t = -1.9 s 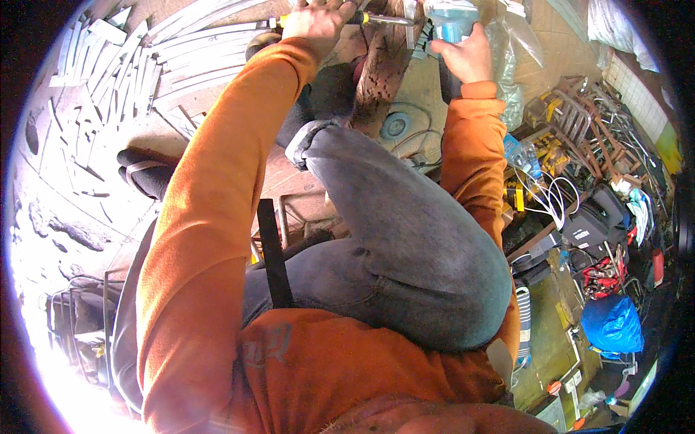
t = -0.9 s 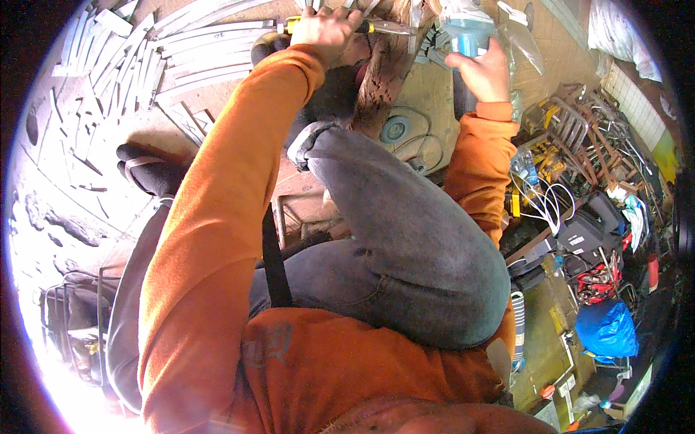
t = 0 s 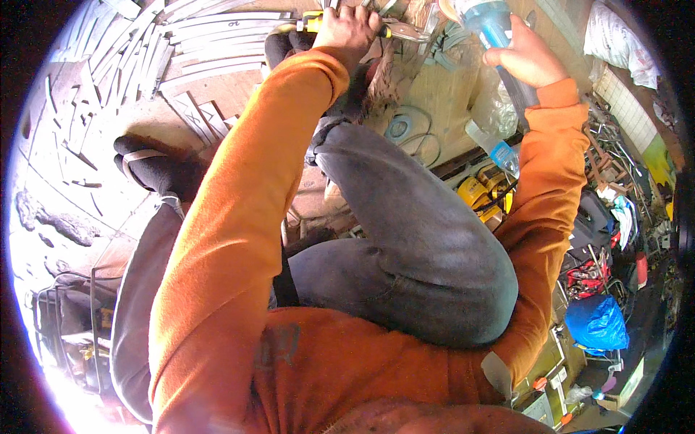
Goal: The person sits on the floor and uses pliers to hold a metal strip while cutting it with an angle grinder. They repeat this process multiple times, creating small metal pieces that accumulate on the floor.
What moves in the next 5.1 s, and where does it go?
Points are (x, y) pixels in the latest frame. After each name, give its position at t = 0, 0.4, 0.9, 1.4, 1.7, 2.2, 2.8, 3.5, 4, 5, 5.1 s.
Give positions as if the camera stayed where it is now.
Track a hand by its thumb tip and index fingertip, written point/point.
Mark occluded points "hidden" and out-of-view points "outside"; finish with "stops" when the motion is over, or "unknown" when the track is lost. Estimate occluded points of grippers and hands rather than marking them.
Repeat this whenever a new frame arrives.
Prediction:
teal and black angle grinder: (497, 36) (500, 41) (484, 56) (465, 62) (454, 70) (443, 83) (435, 121) (440, 113) (423, 108) (436, 104) (444, 102)
yellow-handled locking pliers: (371, 28) (372, 27) (376, 22) (366, 22) (368, 20) (368, 17) (370, 13) stops
small narrow metal strip: (429, 39) (430, 38) (426, 32) (418, 32) (417, 39) (417, 38) (420, 38) (423, 29) stops
left hand: (363, 30)/(361, 20) (364, 34)/(368, 17) (352, 38)/(357, 17) (338, 26)/(344, 10) (338, 22)/(353, 5) (336, 17)/(351, 5) (340, 18)/(355, 3) (344, 20)/(348, 10) (341, 17)/(362, 6) (342, 19)/(363, 7) (348, 22)/(365, 4)
right hand: (491, 54)/(498, 18) (493, 57)/(498, 26) (464, 54)/(483, 37) (447, 65)/(457, 49) (442, 65)/(450, 51) (429, 82)/(440, 66) (432, 120)/(426, 107) (442, 119)/(426, 108) (407, 119)/(416, 99) (411, 108)/(440, 94) (420, 107)/(445, 95)

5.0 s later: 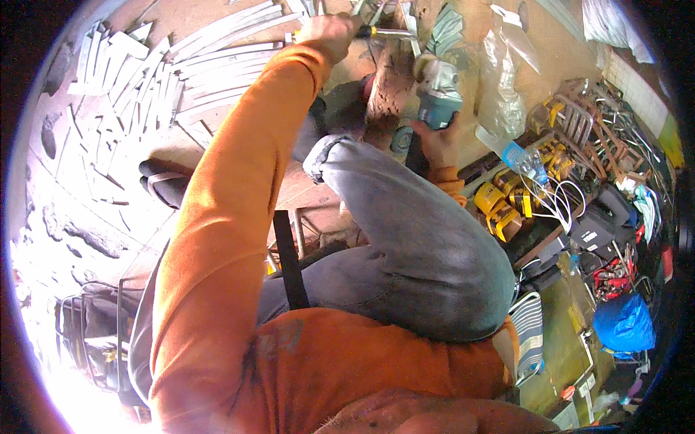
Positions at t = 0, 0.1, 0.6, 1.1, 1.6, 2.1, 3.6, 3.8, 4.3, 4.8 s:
teal and black angle grinder: (437, 112) (444, 109) (457, 100) (441, 100) (435, 106) (426, 117) hidden hidden hidden hidden
yellow-handled locking pliers: (363, 31) (361, 33) (349, 32) (349, 32) (349, 32) (354, 27) (186, 182) (200, 164) (149, 176) (144, 203)
small narrow metal strip: (413, 36) (415, 39) (413, 41) (413, 41) (413, 41) (403, 38) (125, 165) (156, 146) (115, 183) hidden
left hand: (335, 40)/(354, 26) (341, 42)/(355, 23) (424, 133)/(403, 120) (416, 145)/(408, 126) (381, 122)/(399, 86) (337, 40)/(331, 18) (176, 127)/(185, 125) (191, 120)/(198, 119) (133, 146)/(146, 132) (106, 187)/(118, 165)
right hand: (413, 119)/(440, 102) (421, 117)/(444, 102) (458, 94)/(448, 77) (459, 99)/(445, 69) (415, 95)/(408, 90) (411, 116)/(419, 117) (218, 177)/(214, 153) (226, 168)/(223, 153) (170, 175)/(166, 152) (130, 237)/(114, 172)

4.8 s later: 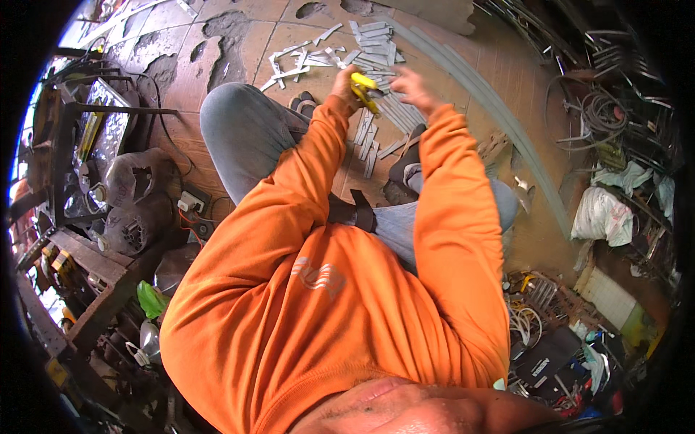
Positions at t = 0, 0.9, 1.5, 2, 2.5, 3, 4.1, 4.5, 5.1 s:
yellow-handled locking pliers: (364, 89) (567, 178) (562, 167) (539, 141) (425, 136) (416, 142) (428, 139) stops
wide metal strip with zigzag marks: hidden hidden hidden hidden (415, 36) (417, 34) (440, 73) stops
left hand: (358, 64)/(369, 70) (347, 136)/(340, 131) (352, 137)/(344, 133) (383, 92)/(377, 90) (396, 45)/(396, 37) (401, 26)/(400, 25) (406, 46)/(419, 53) (409, 52)/(422, 57) (409, 51)/(421, 58)
right hand: (378, 80)/(381, 68) (594, 186)/(556, 155) (589, 176)/(549, 145) (567, 155)/(532, 121) (434, 142)/(418, 135) (416, 148)/(407, 143) (413, 153)/(416, 124) stops

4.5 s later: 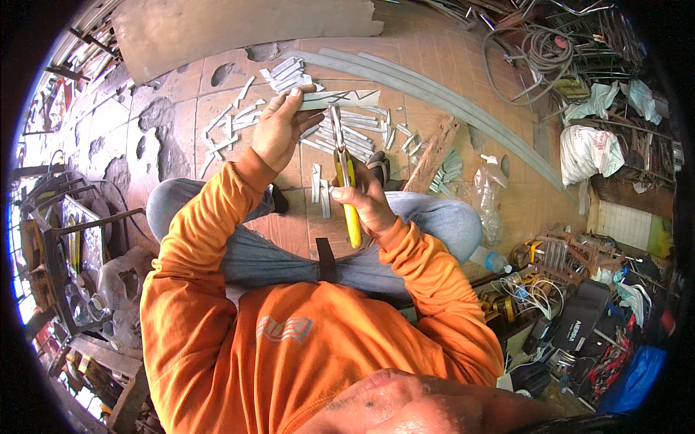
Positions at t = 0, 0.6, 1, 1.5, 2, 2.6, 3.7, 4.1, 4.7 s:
yellow-handled locking pliers: (344, 171) (345, 169) (343, 172) (342, 173) (341, 172) (350, 169) (348, 173) (355, 163) (356, 155)
wide metal strip with zigzag marks: (339, 100) (338, 100) (339, 101) (339, 103) (340, 104) (345, 100) (338, 104) (352, 94) (378, 92)
left hand: (295, 91)/(312, 89) (293, 92)/(311, 90) (294, 93)/(312, 91) (294, 94)/(312, 94) (296, 97)/(313, 96) (296, 96)/(313, 106) (319, 110)/(326, 115) (321, 121)/(323, 116) (354, 220)/(359, 186)
right hand: (334, 195)/(333, 165) (335, 195)/(333, 166) (334, 196)/(333, 158) (333, 199)/(331, 165) (332, 200)/(332, 163) (338, 193)/(338, 164) (340, 205)/(336, 167) (343, 193)/(345, 163) (336, 178)/(345, 155)

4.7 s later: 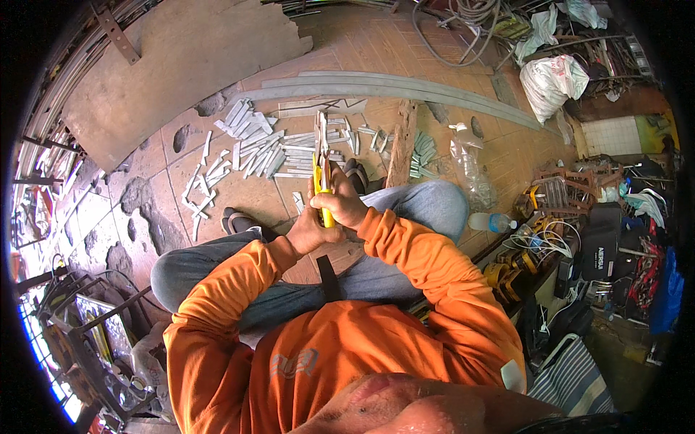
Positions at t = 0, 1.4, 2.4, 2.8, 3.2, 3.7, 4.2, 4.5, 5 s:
teal and black angle grinder: hidden (440, 214) (428, 214) (427, 219) (429, 215) (432, 167) (427, 177) (432, 200) (425, 224)
yellow-handled locking pliers: (323, 174) (335, 150) (344, 143) (374, 180) (377, 174) (376, 172) (376, 172) (378, 180) (372, 183)
wide metal strip with zigzag marks: (321, 107) (361, 125) (354, 142) (398, 177) (404, 175) (408, 167) (408, 167) (404, 176) (403, 181)
left hand: (342, 234)/(337, 200) (333, 168)/(322, 153) (344, 155)/(338, 143) (357, 196)/(359, 182) (367, 197)/(368, 177) (410, 204)/(404, 176) (392, 200)/(402, 172) (372, 203)/(372, 180) (356, 194)/(357, 186)
right hand: (311, 202)/(312, 177) (414, 235)/(426, 224) (415, 212)/(429, 215) (415, 216)/(428, 221) (419, 217)/(421, 216) (426, 168)/(425, 163) (419, 176)/(416, 173) (427, 195)/(424, 195) (411, 237)/(421, 222)

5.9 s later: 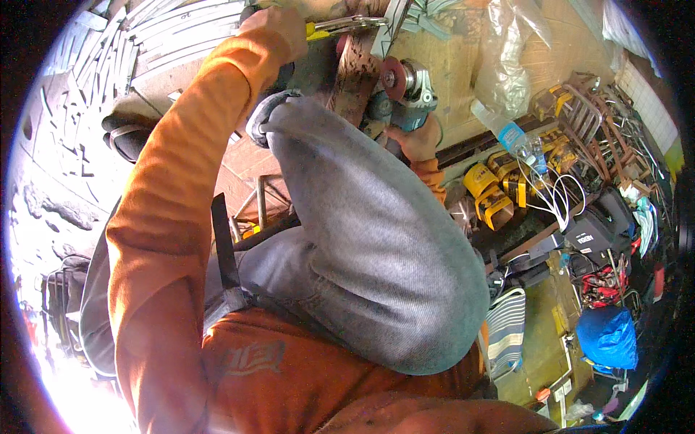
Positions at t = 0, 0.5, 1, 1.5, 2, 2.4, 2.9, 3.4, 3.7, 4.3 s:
teal and black angle grinder: (409, 109) (410, 107) (406, 103) (411, 103) (414, 95) stops
right hand: (382, 128)/(402, 101) (381, 128)/(403, 100) (379, 123)/(402, 95) (383, 121)/(399, 97) (386, 115)/(401, 92) (386, 115)/(402, 91) (383, 116)/(406, 94) (386, 110)/(407, 88) (392, 108)/(412, 90) (381, 113)/(408, 87)

